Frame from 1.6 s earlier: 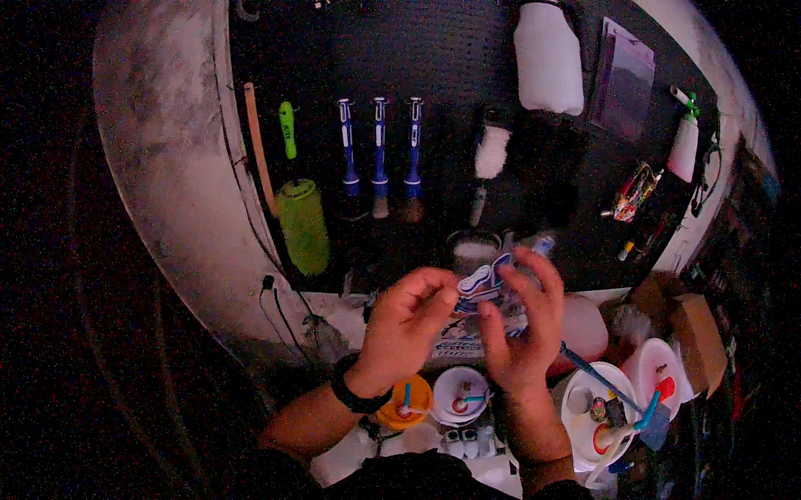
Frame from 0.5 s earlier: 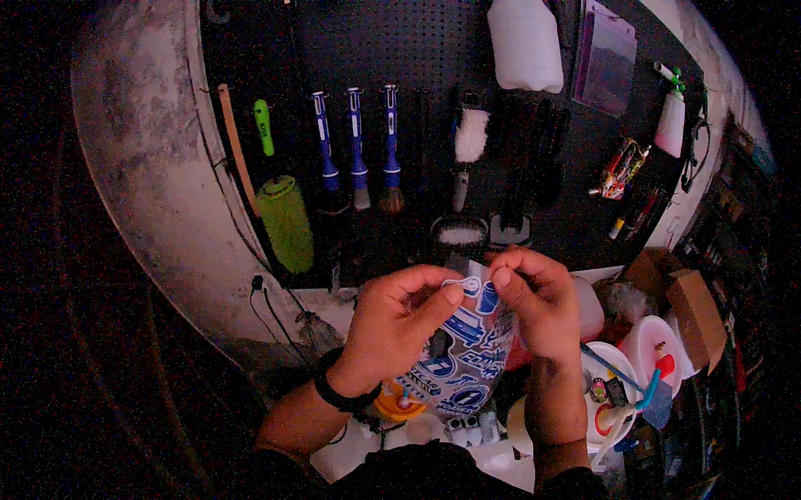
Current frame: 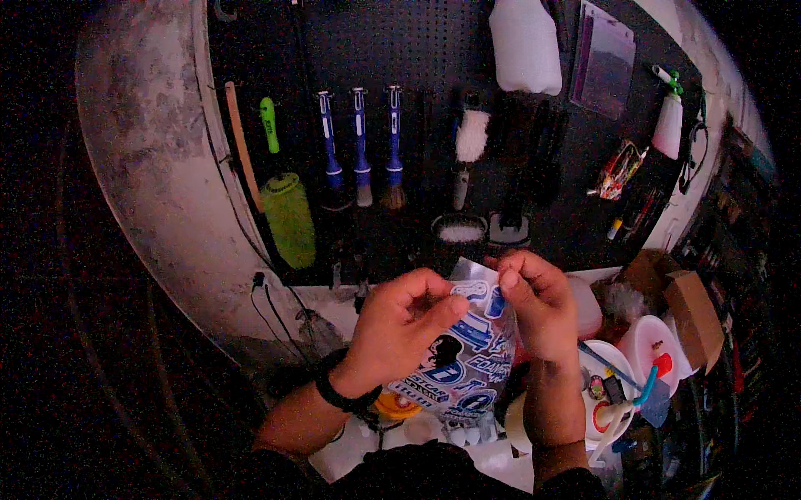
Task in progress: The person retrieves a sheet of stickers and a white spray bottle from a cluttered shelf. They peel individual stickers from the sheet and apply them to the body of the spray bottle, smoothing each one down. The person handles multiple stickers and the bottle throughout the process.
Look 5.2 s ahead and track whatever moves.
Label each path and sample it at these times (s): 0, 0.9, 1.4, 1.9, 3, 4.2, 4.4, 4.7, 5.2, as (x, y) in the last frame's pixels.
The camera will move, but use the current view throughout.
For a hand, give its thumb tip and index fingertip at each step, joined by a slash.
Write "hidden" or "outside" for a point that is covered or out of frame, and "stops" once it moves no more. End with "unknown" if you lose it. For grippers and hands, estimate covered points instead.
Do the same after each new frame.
clear sheet of blue stickers: (463, 345) (466, 331) (428, 329) (433, 336) (427, 315) hidden hidden outside outside
white spray bottle with black and blue head: (526, 37) (526, 37) (523, 40) (508, 39) (598, 48) hidden hidden hidden hidden
round blue Foamer logo sticker: (474, 401) (480, 385) (450, 374) hidden (466, 353) hidden hidden outside outside
blue sticker with dark-haired figure: (443, 362) (441, 345) (407, 345) (416, 359) (414, 329) hidden hidden hidden hidden
left hand: (463, 304)/(454, 305) (436, 324)/(432, 324) (400, 324)/(395, 327) (402, 332)/(392, 357) (394, 312)/(389, 286) unknown
right hand: (502, 275)/(496, 282) (497, 255)/(503, 234) (575, 44)/(592, 36) (546, 22)/(560, 22) (642, 31)/(641, 25) unknown

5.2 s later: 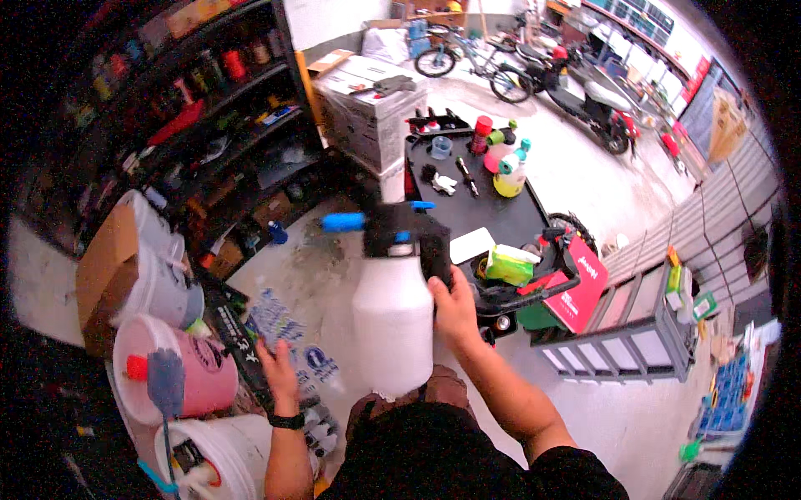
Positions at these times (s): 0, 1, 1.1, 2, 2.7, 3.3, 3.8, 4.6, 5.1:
clear sheet of blue stickers: (288, 343) (292, 212) (285, 208) (176, 153) (150, 128) (157, 112) (162, 113) (171, 111) (181, 112)
white spray bottle with black and blue head: (394, 306) (336, 130) (325, 125) (165, 124) stops
round blue Foamer logo sticker: (318, 362) (316, 227) (307, 221) (195, 147) (168, 113) (179, 98) (180, 103) (175, 108) (178, 111)
blue sticker with dark-haired figure: hidden (279, 224) (272, 220) (170, 164) (150, 134) (157, 120) (156, 122) hidden hidden
left hand: (278, 342)/(266, 335) (276, 218)/(255, 211) (269, 215)/(248, 210) (160, 163)/(149, 174) (141, 139)/(139, 140) (147, 121)/(140, 123) (148, 127)/(142, 132) (156, 124)/(151, 123) (184, 108)/(180, 106)
right hand: (432, 279)/(436, 267) (379, 135)/(383, 127) (367, 128)/(372, 121) (179, 112)/(179, 113) (190, 110)/(190, 110) (189, 101)/(188, 102) (195, 96)/(189, 98) (185, 100)/(183, 103) (189, 109)/(188, 108)

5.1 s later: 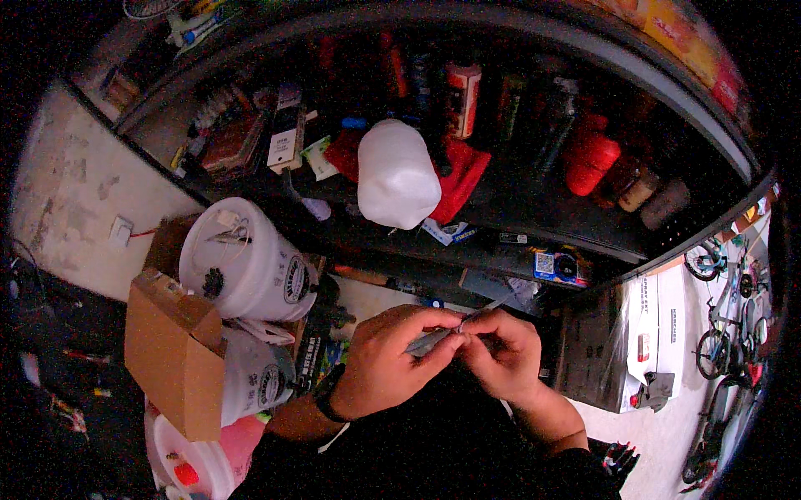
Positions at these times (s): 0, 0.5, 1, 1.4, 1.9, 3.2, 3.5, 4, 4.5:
clear sheet of blue stickers: (441, 335) (457, 303) (460, 281) (448, 299) (456, 322) hidden hidden (424, 350) (424, 350)
round blue Foamer logo sticker: (439, 300) (439, 300) (437, 276) (446, 305) (462, 307) (472, 348) (439, 333) (488, 213) (443, 149)
left hand: (453, 339)/(450, 319) (422, 292)/(421, 291) (409, 283)/(411, 282) (428, 319)/(428, 310) (446, 307)/(451, 286) (473, 346)/(477, 306) (443, 329)/(442, 291) (371, 233)/(356, 216) (387, 186)/(414, 188)
right hand: (461, 340)/(462, 331) (475, 324)/(472, 321) (482, 311)/(482, 313) (501, 304)/(500, 304) (508, 299)/(505, 297) (478, 363)/(488, 340) (483, 348)/(481, 321) (490, 223)/(489, 215) (451, 160)/(445, 156)

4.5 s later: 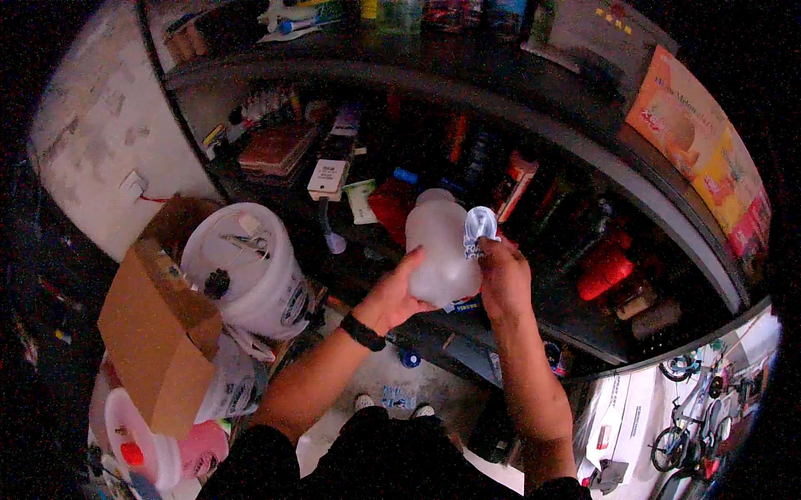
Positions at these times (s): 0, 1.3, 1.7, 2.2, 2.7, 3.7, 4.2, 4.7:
white spray bottle with black and blue head: (441, 242) (429, 265) (440, 274) (446, 272) (457, 282) (447, 258) (442, 230) (435, 224)
round blue Foamer logo sticker: (479, 231) (451, 306) (454, 325) (459, 319) (471, 329) (451, 279) (443, 199) hidden
left hand: (417, 250)/(438, 256) (430, 343)/(411, 288) (429, 352)/(413, 289) (430, 350)/(420, 289) (444, 357)/(428, 290) (417, 306)/(427, 283) (403, 220)/(434, 225) (365, 341)/(376, 344)
right hand: (484, 243)/(478, 237) (452, 312)/(474, 313) (477, 302)/(483, 289) (478, 305)/(493, 265) (440, 349)/(500, 267) (488, 294)/(482, 276) (467, 363)/(466, 350) (438, 452)/(436, 447)

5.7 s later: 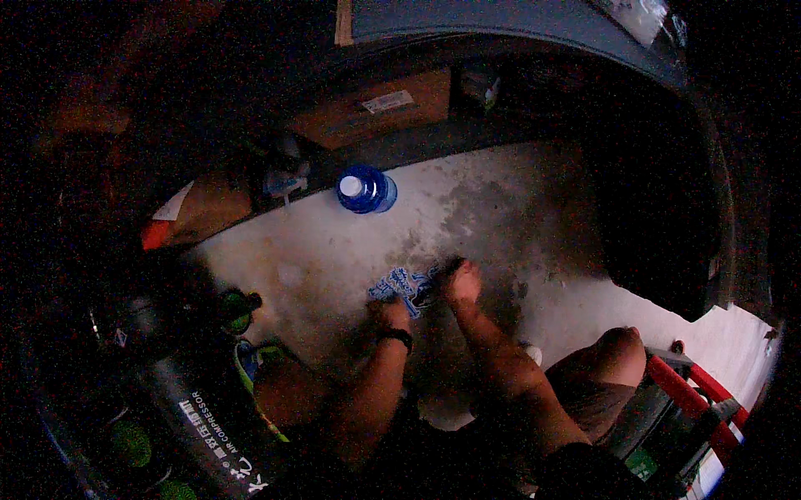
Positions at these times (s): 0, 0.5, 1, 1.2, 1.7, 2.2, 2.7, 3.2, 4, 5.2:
clear sheet of blue stickers: (407, 287) (436, 310) hidden hidden hidden hidden hidden hidden hidden hidden
left hand: (406, 290)/(400, 291) (374, 328)/(360, 307) unknown
right hand: (447, 274)/(460, 265) (519, 296)/(514, 296) unknown

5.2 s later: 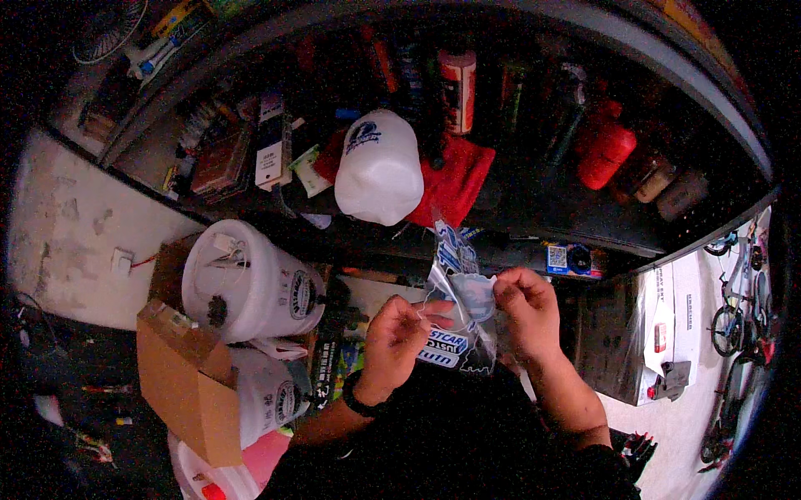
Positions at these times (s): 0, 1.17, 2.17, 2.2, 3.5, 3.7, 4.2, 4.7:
clear sheet of blue stickers: (456, 300) (348, 274) (412, 272) (412, 272) (376, 261) (391, 294) (416, 293) (446, 291)
white spray bottle with black and blue head: (378, 165) (380, 163) (382, 175) (383, 175) (372, 172) (372, 208) (358, 239) (348, 251)
round blue Foamer logo sticker: (363, 135) (364, 139) (365, 177) (366, 177) (338, 166) hidden hidden hidden
blue sticker with dark-haired figure: (474, 294) (417, 188) (405, 165) (405, 164) (414, 122) (366, 193) (282, 351) (393, 265)
left hand: (429, 322)/(422, 320) (338, 171)/(377, 200) (356, 214)/(380, 219) (356, 215)/(380, 219) (335, 175)/(364, 178) (334, 215)/(362, 204) (329, 256)/(358, 235) (335, 231)/(364, 209)
right hand: (499, 286)/(492, 291) (443, 182)/(438, 181) (431, 184)/(432, 178) (434, 180)/(437, 175) (441, 124)/(434, 121) (397, 174)/(391, 175) (326, 319)/(322, 315) (445, 276)/(438, 270)

